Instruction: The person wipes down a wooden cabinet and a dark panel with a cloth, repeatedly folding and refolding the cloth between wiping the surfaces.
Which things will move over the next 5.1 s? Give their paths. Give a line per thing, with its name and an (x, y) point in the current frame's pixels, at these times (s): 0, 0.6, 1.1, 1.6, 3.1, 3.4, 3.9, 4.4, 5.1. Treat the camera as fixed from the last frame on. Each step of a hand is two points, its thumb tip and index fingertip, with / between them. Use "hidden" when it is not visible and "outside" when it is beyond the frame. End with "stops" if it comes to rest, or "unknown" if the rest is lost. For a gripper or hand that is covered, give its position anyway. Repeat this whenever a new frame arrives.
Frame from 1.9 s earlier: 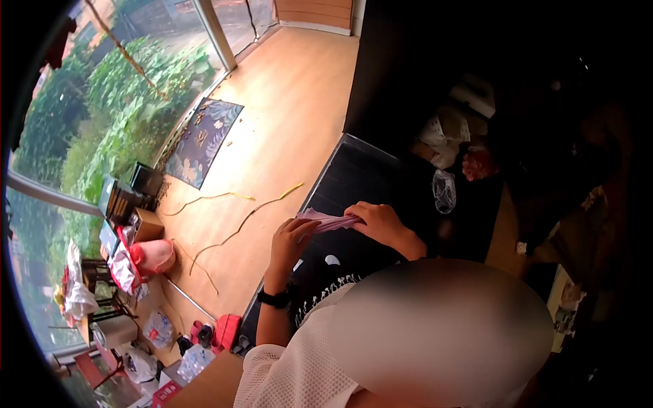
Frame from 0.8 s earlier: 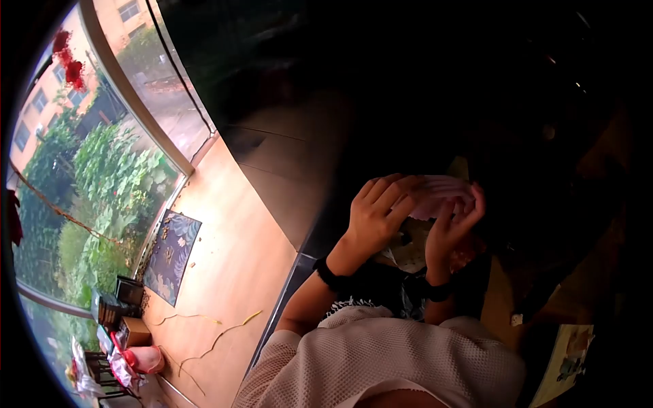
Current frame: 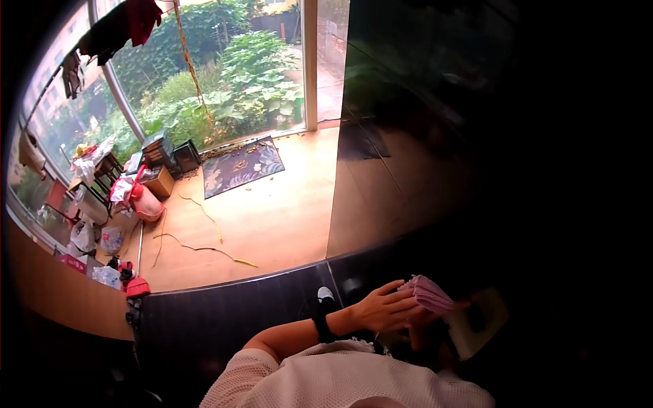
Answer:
pink cloth: (431, 294) (453, 284) (423, 290) (413, 294) (554, 209) (541, 237) (503, 252) (612, 186) (420, 281)
left hand: (409, 324)/(423, 303) (426, 333)/(443, 288) (395, 313)/(411, 296) (392, 328)/(404, 299) (507, 332)/(529, 231) (491, 331)/(513, 227) (451, 330)/(480, 246) unknown
right hand: (434, 293)/(470, 295) (432, 296)/(460, 293) (427, 293)/(451, 286) (401, 302)/(414, 291) (522, 250)/(570, 241) (535, 258)/(595, 233) (479, 256)/(553, 266) unknown

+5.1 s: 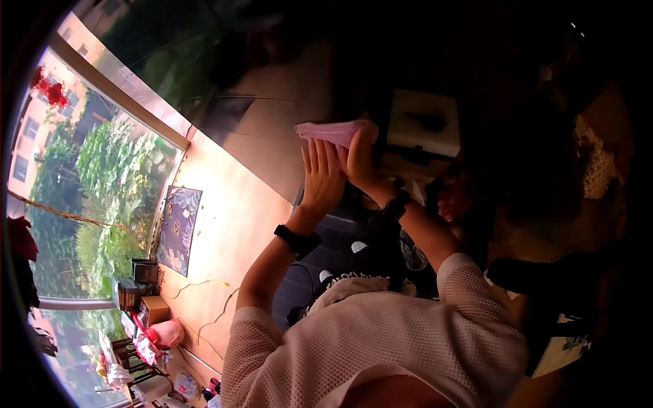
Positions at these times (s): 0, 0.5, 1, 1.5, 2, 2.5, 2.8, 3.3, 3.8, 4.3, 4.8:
pink cloth: (335, 133) (331, 126) (326, 94) (334, 156) (256, 140) (305, 146) (236, 119) (177, 91) (215, 114) (233, 143) (237, 114)
left hand: (341, 166)/(327, 139) (342, 152)/(323, 134) (335, 135)/(313, 106) (348, 177)/(335, 158) (272, 149)/(253, 135) (306, 179)/(292, 152) (244, 148)/(225, 127) (175, 123)/(167, 105) (219, 141)/(223, 120) (238, 156)/(240, 134) (246, 140)/(244, 118)
right hand: (335, 148)/(352, 126) (336, 142)/(359, 115) (331, 116)/(364, 81) (341, 170)/(326, 169) (243, 153)/(226, 145) (305, 155)/(299, 142) (232, 130)/(223, 115) (185, 113)/(171, 91) (206, 132)/(202, 116) (236, 157)/(233, 144) (222, 135)/(231, 113)

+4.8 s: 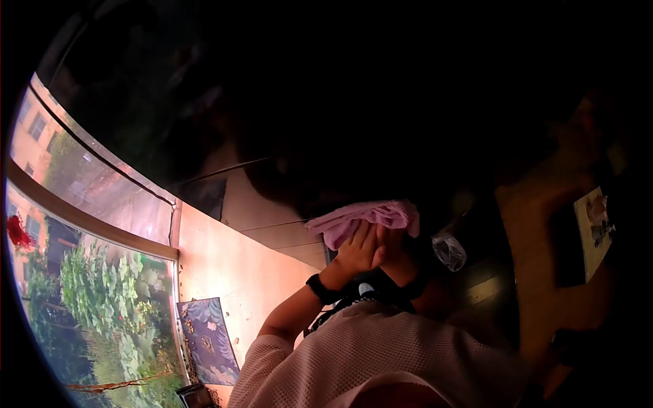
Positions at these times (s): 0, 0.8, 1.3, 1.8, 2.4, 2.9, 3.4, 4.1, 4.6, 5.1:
pink cloth: (365, 217) (453, 212) (300, 247) (390, 239) (411, 234) (361, 173) (312, 236) (269, 210) (277, 198) (429, 189)
left hand: (384, 243)/(379, 220) (447, 238)/(457, 221) (321, 270)/(300, 248) (400, 263)/(397, 243) (413, 250)/(413, 229) (386, 246)/(373, 198) (341, 268)/(322, 234) (246, 217)/(245, 215) (303, 225)/(296, 203) (444, 212)/(442, 193)
right hand: (363, 251)/(363, 220) (417, 248)/(420, 230) (301, 268)/(292, 251) (378, 244)/(381, 229) (393, 247)/(403, 228) (350, 225)/(376, 177) (319, 256)/(310, 238) (331, 216)/(308, 211) (335, 221)/(314, 217) (482, 217)/(485, 206)

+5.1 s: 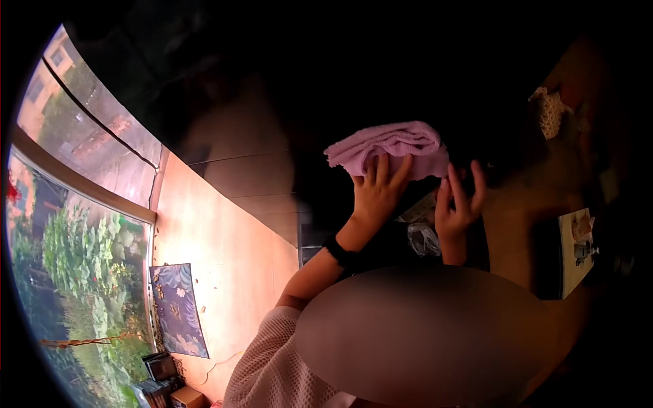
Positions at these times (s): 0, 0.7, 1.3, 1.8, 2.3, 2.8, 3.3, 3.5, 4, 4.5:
pink cloth: (390, 149) (442, 163) (480, 117) (447, 152) (484, 94) (279, 84) (231, 181) (246, 195) (347, 180) (405, 182)
left hand: (406, 178)/(403, 154) (430, 191)/(439, 171) (466, 156)/(486, 130) (444, 180)/(452, 160) (472, 133)/(476, 104) (310, 118)/(286, 89) (240, 190)/(215, 180) (270, 196)/(246, 187) (356, 196)/(340, 180) (382, 192)/(377, 180)
right hand: (444, 182)/(447, 168) (435, 190)/(451, 161) (471, 163)/(495, 125) (448, 184)/(457, 152) (473, 139)/(502, 100) (270, 144)/(294, 81) (248, 183)/(214, 170) (278, 196)/(243, 186) (357, 203)/(350, 185) (424, 188)/(439, 173)

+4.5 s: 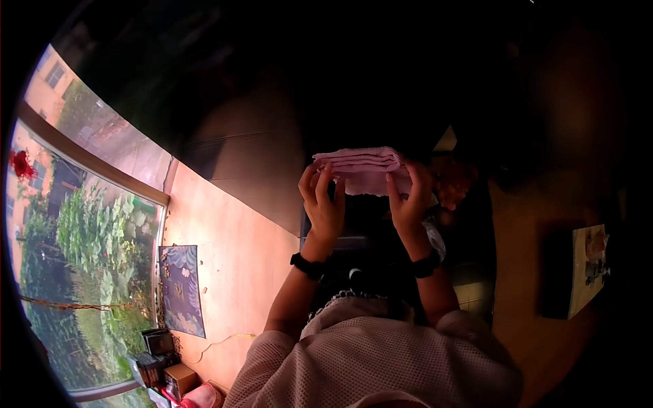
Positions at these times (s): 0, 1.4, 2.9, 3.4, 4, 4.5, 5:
pink cloth: (363, 168) (284, 233) outside outside hidden hidden hidden
left hand: (340, 178)/(327, 164) (266, 237)/(254, 231) outside outside unknown
right hand: (389, 176)/(403, 159) (319, 222)/(317, 215) outside outside unknown

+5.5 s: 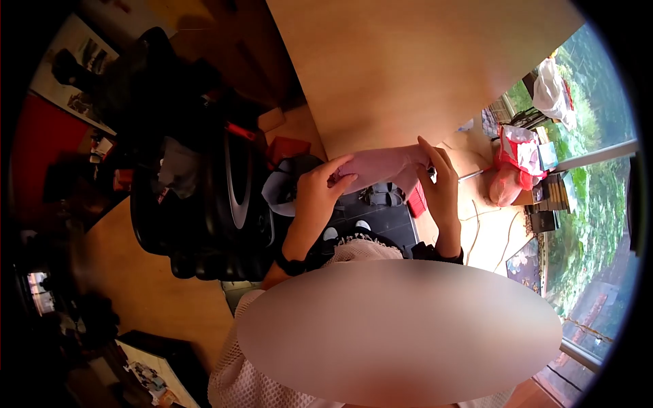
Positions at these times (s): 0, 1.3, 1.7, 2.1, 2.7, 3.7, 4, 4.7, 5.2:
pink cloth: (380, 168) (351, 218) (337, 157) (329, 95) outside hidden (342, 85) hidden (346, 122)
left hand: (354, 178)/(349, 156) (337, 216)/(336, 203) (294, 151)/(294, 135) (288, 93)/(269, 79) outside unknown
right hand: (422, 170)/(420, 145) (386, 207)/(382, 173) (394, 146)/(391, 125) (361, 88)/(367, 74) outside unknown

